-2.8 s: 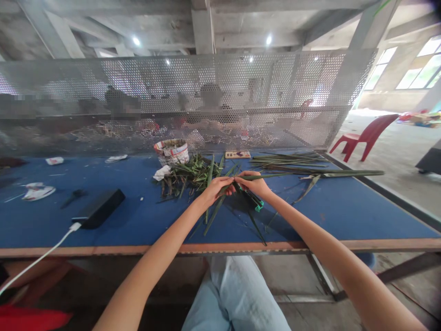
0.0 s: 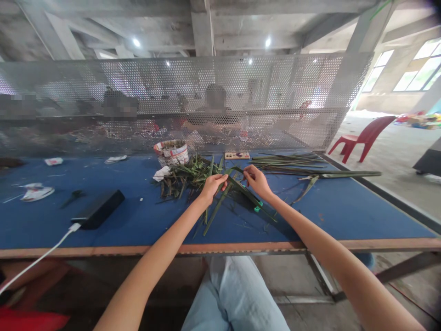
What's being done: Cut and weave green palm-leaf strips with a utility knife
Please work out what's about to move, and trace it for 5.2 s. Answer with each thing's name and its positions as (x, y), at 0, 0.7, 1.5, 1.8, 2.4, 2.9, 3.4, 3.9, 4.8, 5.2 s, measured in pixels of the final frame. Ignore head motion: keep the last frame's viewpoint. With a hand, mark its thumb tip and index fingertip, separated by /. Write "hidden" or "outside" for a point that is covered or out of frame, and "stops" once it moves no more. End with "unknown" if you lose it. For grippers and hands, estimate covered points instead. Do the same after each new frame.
left hand: (230, 175)/(226, 184) (237, 181)/(234, 188) (237, 180)/(232, 190) (232, 176)/(228, 187) (229, 175)/(227, 184) (231, 176)/(230, 184) (230, 174)/(230, 181) (231, 175)/(230, 180) (234, 184)/(233, 189) (235, 181)/(237, 190)
right hand: (243, 173)/(242, 173) (239, 174)/(236, 180) (236, 177)/(233, 174) (233, 182)/(229, 177) (231, 183)/(231, 181) (234, 186)/(228, 177) (234, 182)/(228, 177) (232, 183)/(232, 183) (234, 179)/(237, 183) (234, 180)/(239, 183)

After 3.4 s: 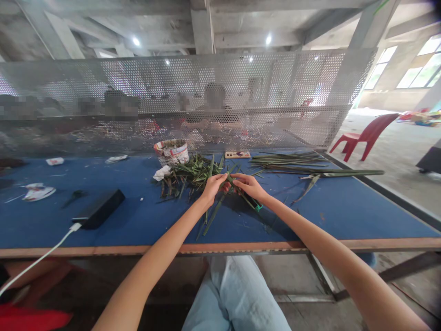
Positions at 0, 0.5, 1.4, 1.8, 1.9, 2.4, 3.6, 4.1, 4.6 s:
left hand: (230, 174)/(230, 181) (232, 175)/(230, 180) (234, 183)/(233, 189) (235, 181)/(238, 189) (234, 178)/(237, 187) (230, 177)/(231, 186) (235, 182)/(238, 184) (235, 179)/(239, 185) (232, 179)/(234, 185)
right hand: (234, 182)/(229, 177) (233, 182)/(233, 182) (234, 179)/(237, 182) (234, 179)/(239, 183) (234, 179)/(238, 183) (233, 184)/(232, 178) (234, 180)/(238, 184) (235, 178)/(236, 183) (235, 181)/(235, 185)

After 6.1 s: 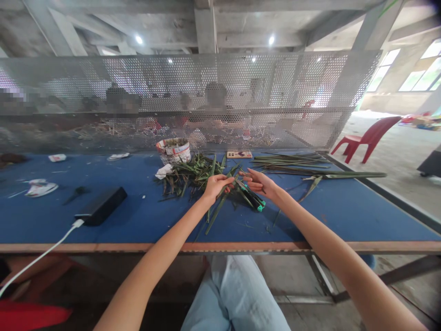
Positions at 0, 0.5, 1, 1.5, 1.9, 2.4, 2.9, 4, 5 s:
left hand: (235, 178)/(232, 183) (236, 178)/(232, 182) (237, 177)/(232, 181) (242, 181)/(240, 183) (244, 184)/(240, 188) (240, 180)/(237, 184) (230, 173)/(230, 177) (233, 175)/(234, 179) (230, 186)/(233, 186)
right hand: (245, 171)/(244, 174) (243, 175)/(248, 177) (241, 176)/(243, 174) (239, 174)/(242, 179) (239, 176)/(239, 180) (240, 180)/(236, 179) (237, 182)/(233, 179) (237, 183)/(232, 176) (246, 192)/(245, 199)

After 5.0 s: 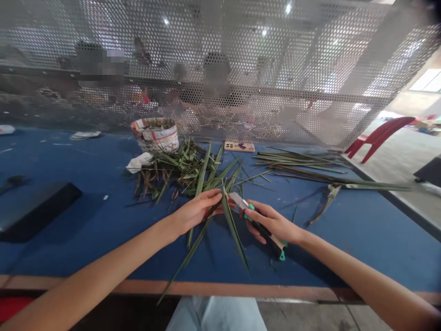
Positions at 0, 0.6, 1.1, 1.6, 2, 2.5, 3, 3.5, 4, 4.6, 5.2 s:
green and black utility knife: (258, 225) (259, 231) (260, 232) (260, 235) (260, 236) (261, 238) (262, 241) (264, 244) (265, 246) (263, 250) (262, 258)
woven green palm-leaf strip: (223, 200) (225, 201) (226, 203) (226, 205) (226, 206) (226, 207) (226, 207) stops
left hand: (225, 197)/(229, 196) (227, 200)/(228, 198) (227, 202)/(228, 199) (226, 204)/(227, 201) (227, 205)/(228, 203) (228, 206)/(230, 206) (228, 207)/(228, 209) (227, 207)/(229, 211) (227, 206)/(231, 212) (229, 206)/(231, 212) (229, 208)/(233, 215)
right hand: (248, 210)/(244, 217) (247, 217)/(236, 215) (247, 217)/(236, 215) (247, 220)/(236, 220) (247, 222)/(238, 225) (248, 225)/(237, 225) (249, 230)/(239, 232) (248, 232)/(231, 230) (249, 233)/(231, 232) (247, 239)/(235, 245) (244, 248)/(239, 257)

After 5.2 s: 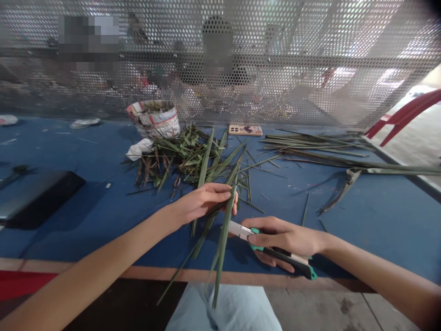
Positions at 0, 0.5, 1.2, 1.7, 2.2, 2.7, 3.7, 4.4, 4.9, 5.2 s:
green and black utility knife: (271, 248) (270, 249) (269, 255) (274, 266) (275, 223) (272, 226) (271, 228) stops
woven green palm-leaf strip: (232, 198) (231, 200) (229, 196) (225, 189) (229, 192) (231, 194) stops
left hand: (233, 195)/(237, 203) (235, 198)/(235, 205) (230, 191)/(231, 199) (226, 183)/(228, 189) (230, 188)/(236, 192) (231, 190)/(239, 191) (232, 192)/(237, 196) stops
right hand: (250, 239)/(245, 246) (249, 240)/(245, 248) (248, 247)/(240, 252) (252, 266)/(241, 272) (260, 204)/(243, 203) (254, 207)/(240, 203) (254, 211)/(240, 209) (255, 212)/(239, 210) (255, 215)/(240, 215) (253, 215)/(240, 215)

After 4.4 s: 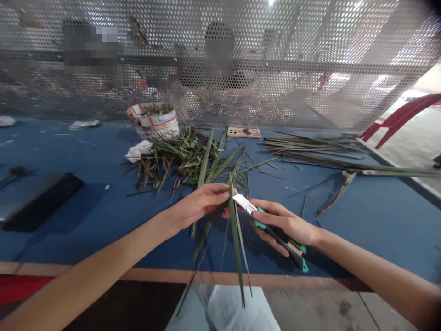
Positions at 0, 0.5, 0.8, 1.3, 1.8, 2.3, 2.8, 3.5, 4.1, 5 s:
green and black utility knife: (269, 230) (269, 232) (269, 232) (269, 234) (269, 234) (268, 237) (267, 239) (270, 257) (303, 270) (264, 210)
woven green palm-leaf strip: (232, 197) (232, 198) (232, 197) (232, 197) (233, 197) (234, 196) (233, 195) (230, 190) (222, 185) (233, 198)
left hand: (232, 195)/(238, 197) (234, 197)/(236, 199) (233, 196)/(236, 198) (235, 195)/(237, 198) (235, 195)/(236, 199) (236, 195)/(240, 201) (235, 192)/(238, 199) (231, 186)/(236, 191) (221, 177)/(226, 181) (236, 196)/(234, 196)
right hand: (254, 213)/(239, 211) (253, 216)/(239, 216) (252, 216)/(239, 216) (250, 219)/(244, 223) (251, 218)/(246, 224) (248, 222)/(237, 222) (249, 226)/(244, 233) (250, 250)/(235, 255) (295, 276)/(290, 304) (253, 217)/(250, 227)

